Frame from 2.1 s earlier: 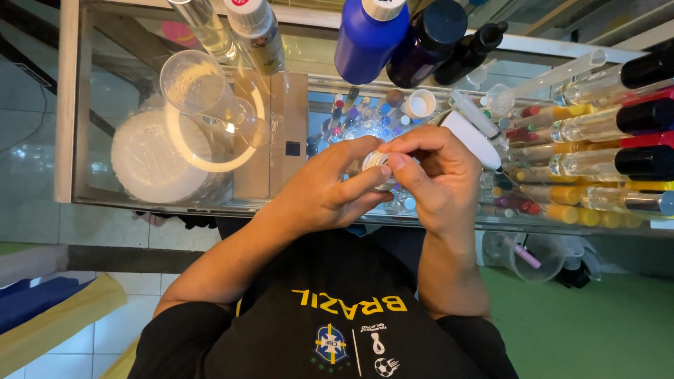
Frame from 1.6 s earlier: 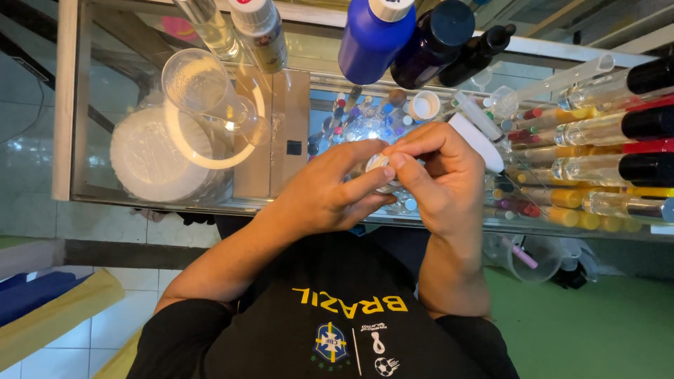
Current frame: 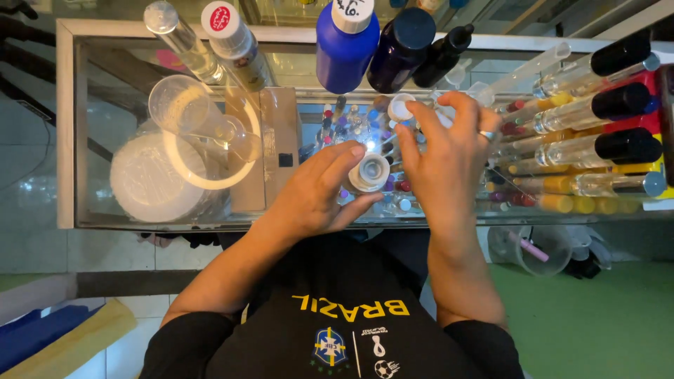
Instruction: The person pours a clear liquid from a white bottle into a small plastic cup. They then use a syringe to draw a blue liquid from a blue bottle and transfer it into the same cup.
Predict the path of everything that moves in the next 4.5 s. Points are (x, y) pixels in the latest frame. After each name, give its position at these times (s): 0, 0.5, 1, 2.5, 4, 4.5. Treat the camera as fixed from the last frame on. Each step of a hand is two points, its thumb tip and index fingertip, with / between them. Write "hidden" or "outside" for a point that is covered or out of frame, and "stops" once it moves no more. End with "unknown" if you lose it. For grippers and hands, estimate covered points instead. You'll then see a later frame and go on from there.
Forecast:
plain white screw cap: (401, 107) (411, 121) (390, 162) (373, 173) stops
left hand: (378, 193)/(363, 152) (376, 196)/(370, 168) (377, 194)/(358, 157) (374, 197)/(368, 157) stops
right hand: (401, 122)/(414, 109) (401, 132)/(415, 130) (380, 185)/(409, 156) (357, 191)/(371, 172) (359, 190)/(367, 164) (352, 190)/(369, 166)

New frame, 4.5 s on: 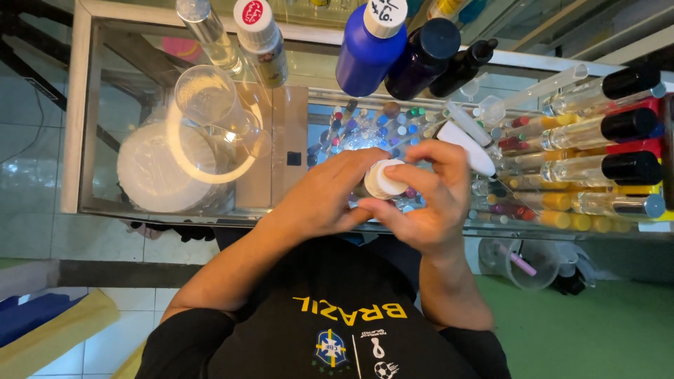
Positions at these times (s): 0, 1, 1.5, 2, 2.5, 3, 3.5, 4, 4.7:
small silver-white bottle: (374, 182) (373, 180) (375, 180) (375, 181) (373, 182) (373, 183) (360, 185) (304, 115) (301, 61)
plain white screw cap: (392, 177) (393, 175) (390, 175) (390, 176) (390, 177) (391, 178) (385, 179) (317, 96) (308, 17)
left hand: (389, 202)/(389, 157) (387, 199)/(388, 155) (391, 202)/(391, 155) (390, 201)/(390, 156) (390, 204)/(388, 157) (391, 204)/(389, 159) (344, 217)/(327, 186) (337, 212)/(321, 191) (340, 213)/(318, 198)
right hand: (370, 191)/(389, 168) (372, 185)/(393, 169) (366, 183)/(390, 170) (364, 186)/(391, 167) (369, 193)/(384, 166) (363, 189)/(391, 172) (371, 194)/(369, 165) (310, 115)/(311, 80) (313, 63)/(304, 15)

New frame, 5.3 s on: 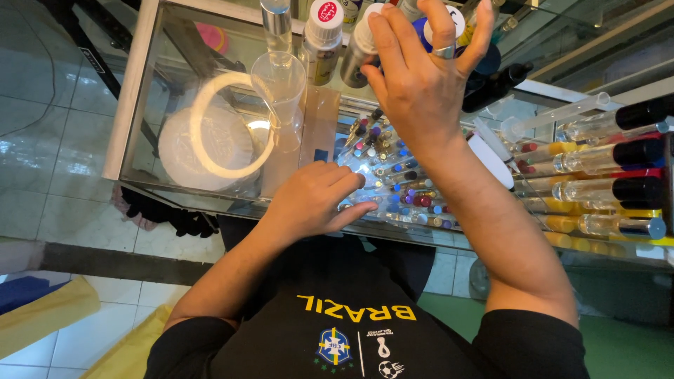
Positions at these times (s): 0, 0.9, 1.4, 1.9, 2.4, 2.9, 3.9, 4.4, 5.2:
blue bottle: (423, 34) (413, 74) (417, 111) stops
white cap with black handwriting: (448, 24) (443, 38) (448, 86) (454, 83) stops
clear plastic graduated cylinder: (557, 115) (557, 115) (557, 115) (556, 115) (556, 115) (488, 179) (408, 196) (404, 200) (402, 199)
left hand: (375, 206)/(354, 192) (375, 204)/(355, 192) (377, 205)/(356, 193) (377, 204)/(357, 192) (379, 204)/(359, 192) (375, 200)/(360, 190) (373, 190)/(362, 181) (373, 188)/(360, 180) (371, 201)/(355, 197)
right hand: (364, 56)/(376, 19) (411, 40)/(442, 12) (414, 89)/(447, 65) (487, 117)/(546, 61) (549, 123)/(597, 98) (490, 171)/(502, 170) (393, 202)/(411, 170) (396, 199)/(410, 166) (392, 207)/(417, 165)

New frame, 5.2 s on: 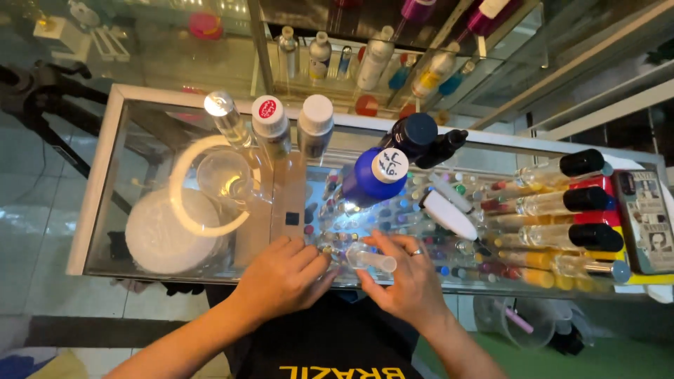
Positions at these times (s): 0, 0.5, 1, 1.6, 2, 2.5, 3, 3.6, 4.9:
left hand: (335, 269)/(319, 267) (337, 264)/(325, 256) (340, 267)/(326, 253) (339, 263)/(323, 255) (342, 263)/(325, 257) (339, 253)/(326, 244) (336, 265)/(327, 252) (333, 259)/(335, 236) (404, 199)/(384, 150)
right hand: (359, 271)/(376, 231) (358, 269)/(374, 229) (357, 267)/(370, 236) (357, 269)/(367, 233) (360, 266)/(369, 234) (369, 237)/(365, 239) (357, 267)/(361, 244) (359, 266)/(366, 243) (473, 197)/(448, 205)

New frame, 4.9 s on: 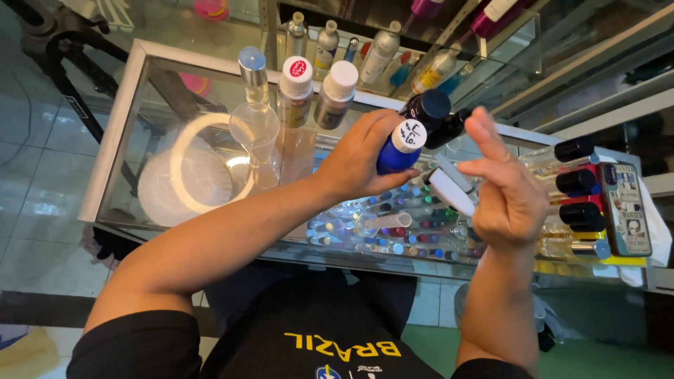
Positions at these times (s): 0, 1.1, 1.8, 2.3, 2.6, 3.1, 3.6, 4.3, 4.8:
white cap with black handwriting: (410, 135) (412, 141) (411, 142) (412, 140) (413, 140) (414, 140) (412, 140) (412, 141) (428, 137)
left hand: (418, 170)/(405, 120) (412, 180)/(406, 124) (409, 177)/(408, 123) (408, 174)/(406, 122) (412, 177)/(408, 122) (409, 171)/(407, 124) (408, 179)/(408, 124) (406, 179)/(408, 124) (414, 181)/(409, 122)
right hand: (486, 163)/(463, 169) (395, 148)/(410, 122) (393, 156)/(423, 122) (390, 161)/(420, 120) (408, 150)/(416, 121) (402, 149)/(419, 116) (403, 153)/(421, 108) (392, 150)/(435, 105) (435, 150)/(433, 118)

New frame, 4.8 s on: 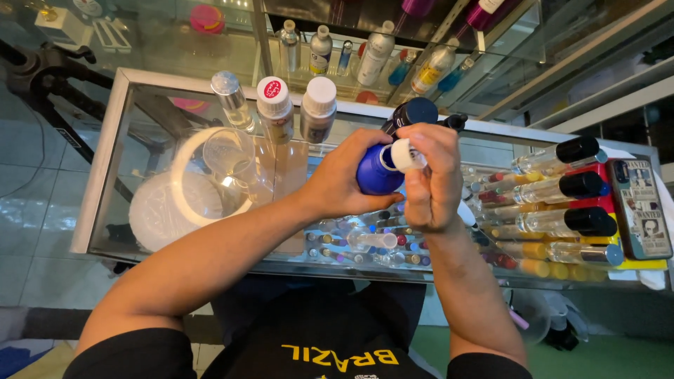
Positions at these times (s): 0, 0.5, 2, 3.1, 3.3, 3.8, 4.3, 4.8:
white cap with black handwriting: (408, 155) (454, 162) hidden hidden hidden hidden hidden hidden
clear plastic syringe: hidden hidden (469, 179) (533, 135) (503, 126) (495, 117) (488, 127) (486, 132)
left hand: (402, 196)/(392, 136) (401, 201)/(393, 143) (401, 201)/(392, 145) (392, 206)/(376, 142) (393, 206)/(377, 142) stops
right hand: (415, 167)/(411, 134) (441, 170)/(460, 156) (466, 192)/(470, 174) (518, 141)/(622, 129) (491, 136)/(574, 108) (546, 111)/(503, 81) (531, 112)/(490, 121) (522, 119)/(486, 130)

